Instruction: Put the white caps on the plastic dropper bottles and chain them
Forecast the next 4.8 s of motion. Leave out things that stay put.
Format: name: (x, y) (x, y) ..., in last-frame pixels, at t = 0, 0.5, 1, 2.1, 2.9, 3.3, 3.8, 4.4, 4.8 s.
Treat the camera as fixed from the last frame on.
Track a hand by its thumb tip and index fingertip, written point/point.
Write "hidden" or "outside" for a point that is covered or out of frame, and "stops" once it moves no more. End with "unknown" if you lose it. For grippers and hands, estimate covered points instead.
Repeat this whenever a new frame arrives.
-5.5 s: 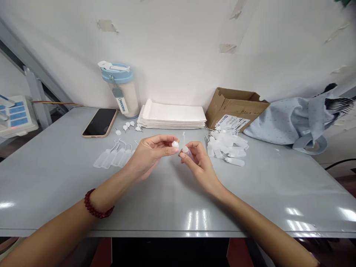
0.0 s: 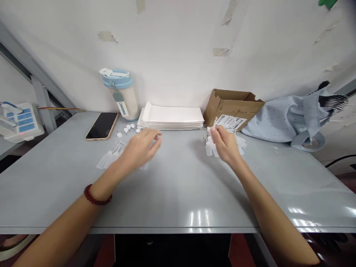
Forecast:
translucent plastic dropper bottle: (144, 165) (144, 165) (144, 165) (148, 159) (183, 159) (184, 159) (186, 161) (185, 163) (184, 166)
small white cap: (138, 131) (138, 131) (136, 133) (136, 132) (177, 151) (177, 154) (180, 158) (181, 161) (181, 165)
left hand: (159, 139)/(160, 136) (133, 130)/(136, 126) (137, 134)/(139, 134) (141, 133)/(139, 134) (179, 151)/(178, 152) (180, 155)/(179, 155) (178, 160)/(184, 158) (181, 160)/(183, 159) (182, 161)/(174, 173)
right hand: (212, 129)/(212, 137) (220, 127)/(225, 122) (164, 176)/(163, 164) (144, 168)/(151, 151) (179, 165)/(179, 154) (182, 161)/(180, 154) (178, 164)/(176, 160) (184, 155)/(186, 167) (184, 158)/(183, 164)

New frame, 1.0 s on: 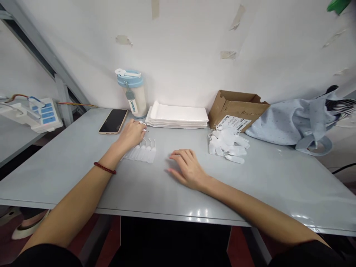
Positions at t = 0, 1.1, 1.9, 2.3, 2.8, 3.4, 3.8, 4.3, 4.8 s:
translucent plastic dropper bottle: (152, 155) (155, 152) (188, 154) (188, 154) (190, 155) (189, 157) (188, 160) (189, 161) (189, 158)
small white cap: (145, 129) (145, 128) (183, 145) (183, 148) (185, 151) (186, 154) (185, 158) stops
left hand: (145, 130)/(146, 131) (148, 130)/(146, 131) (184, 147)/(183, 148) (185, 150)/(184, 151) (183, 155)/(188, 153) (185, 155)/(187, 154) (186, 156)/(178, 166) (184, 161)/(188, 162) (188, 156)/(178, 169)
right hand: (169, 170)/(168, 159) (151, 162)/(157, 146) (183, 160)/(183, 149) (185, 157)/(184, 149) (182, 159)/(180, 155) (188, 151)/(189, 162) (188, 153)/(186, 159) (187, 151)/(189, 159) (186, 155)/(185, 158)

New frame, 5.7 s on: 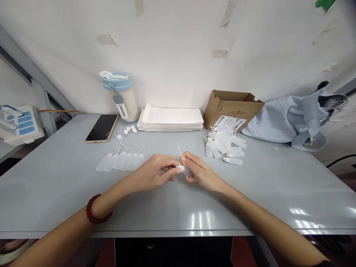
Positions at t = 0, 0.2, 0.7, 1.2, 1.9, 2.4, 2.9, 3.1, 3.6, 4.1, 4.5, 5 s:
translucent plastic dropper bottle: (187, 171) (188, 170) (187, 168) (193, 154) (223, 135) hidden hidden hidden hidden hidden hidden hidden
small white cap: (181, 168) (180, 168) (180, 163) (187, 150) hidden hidden hidden hidden hidden hidden hidden hidden
translucent plastic dropper bottle: (139, 160) (139, 160) (139, 160) (139, 160) (139, 160) (139, 160) (139, 160) (138, 163) (195, 156) (185, 159) (184, 163) (187, 163)
small white cap: (119, 136) (119, 136) (119, 136) (119, 136) (121, 137) (122, 137) (123, 135) (125, 133) (172, 157) (178, 156) (178, 160) (181, 161)
left hand: (181, 170)/(179, 178) (181, 170)/(182, 174) (180, 166)/(180, 168) (168, 150)/(170, 150) (127, 134)/(127, 131) (123, 138)/(123, 135) (126, 136)/(125, 135) (129, 135)/(128, 134) (174, 159)/(174, 157) (180, 158)/(180, 155) (180, 161)/(181, 160) (179, 163)/(182, 160)
right hand: (181, 157)/(186, 168) (182, 155)/(186, 166) (182, 158)/(186, 162) (191, 147)/(193, 150) (220, 133)/(222, 130) (205, 138)/(206, 133) (129, 178)/(139, 153) (133, 175)/(142, 156) (194, 164)/(190, 148) (184, 165)/(179, 154) (184, 167)/(177, 157) (182, 168)/(179, 158)

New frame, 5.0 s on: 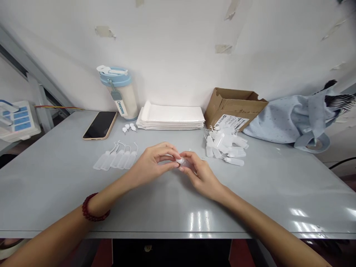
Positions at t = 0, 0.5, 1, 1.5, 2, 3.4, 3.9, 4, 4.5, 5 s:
translucent plastic dropper bottle: (186, 163) (183, 165) (185, 164) (184, 165) (184, 170) (206, 147) (233, 132) (233, 133) hidden hidden
small white cap: (180, 161) (178, 162) (179, 161) (180, 163) (178, 169) (198, 144) hidden hidden hidden hidden
left hand: (179, 162)/(182, 159) (180, 161)/(174, 172) (178, 162)/(182, 163) (181, 162)/(172, 176) (179, 171)/(175, 180) (161, 142)/(161, 145) (125, 131)/(126, 129) (127, 132)/(128, 130) (125, 134)/(125, 135) (134, 130)/(132, 128)
right hand: (181, 167)/(179, 157) (182, 170)/(176, 160) (181, 167)/(179, 158) (184, 168)/(176, 161) (180, 173)/(172, 166) (200, 150)/(202, 139) (230, 131)/(232, 122) (229, 132)/(231, 123) (215, 138)/(213, 132) (157, 162)/(158, 152)

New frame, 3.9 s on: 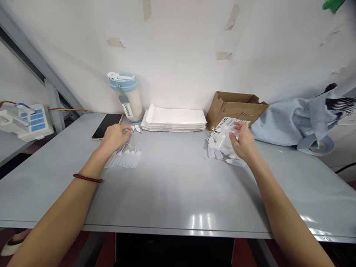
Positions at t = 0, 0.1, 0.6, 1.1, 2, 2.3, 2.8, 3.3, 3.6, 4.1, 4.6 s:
translucent plastic dropper bottle: (135, 159) (135, 159) (135, 159) (135, 159) (154, 158) (190, 159) (188, 162) stops
small white cap: (130, 132) (130, 133) (130, 134) (135, 129) (141, 132) (170, 150) (179, 154) (182, 159) stops
left hand: (131, 132)/(131, 130) (132, 133)/(133, 131) (131, 135)/(130, 136) (139, 132)/(137, 130) (149, 129)/(149, 130) (176, 150)/(175, 155) (181, 155)/(181, 157) (183, 161)/(180, 164) (181, 163)/(183, 162) (182, 158)/(177, 164) (182, 159)/(177, 165)
right hand: (231, 133)/(233, 124) (231, 134)/(232, 125) (216, 139)/(214, 134) (160, 161)/(161, 153) (153, 170)/(154, 150) (188, 168)/(187, 149) (186, 167)/(181, 157) (187, 166)/(179, 160) (185, 168)/(180, 157) stops

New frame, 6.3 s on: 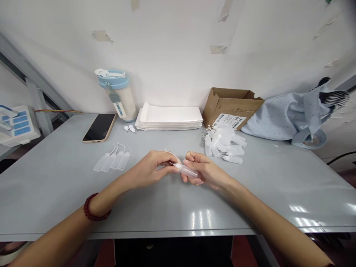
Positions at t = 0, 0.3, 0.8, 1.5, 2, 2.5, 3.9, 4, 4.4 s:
translucent plastic dropper bottle: (188, 171) (186, 165) (221, 129) hidden hidden hidden hidden hidden hidden
small white cap: (179, 167) (175, 165) (212, 125) hidden hidden hidden hidden hidden hidden
translucent plastic dropper bottle: (123, 162) (123, 162) (123, 162) (123, 162) (123, 162) (123, 162) (128, 159) (139, 153) (188, 152)
small white cap: (126, 128) (126, 128) (126, 128) (126, 128) (129, 131) (127, 135) (123, 122) (127, 125) (169, 152)
left hand: (179, 168)/(180, 169) (178, 169)/(180, 166) (169, 149)/(168, 150) (125, 127)/(128, 126) (127, 133)/(132, 131) (129, 135)/(130, 135) (127, 122)/(130, 123) (131, 123)/(135, 127) (176, 154)/(171, 156)
right hand: (182, 162)/(192, 162) (186, 155)/(190, 158) (217, 132)/(215, 126) (234, 125)/(229, 120) (213, 135)/(209, 133) (201, 143)/(196, 142) (125, 168)/(130, 151) (137, 163)/(138, 144) (186, 156)/(184, 148)

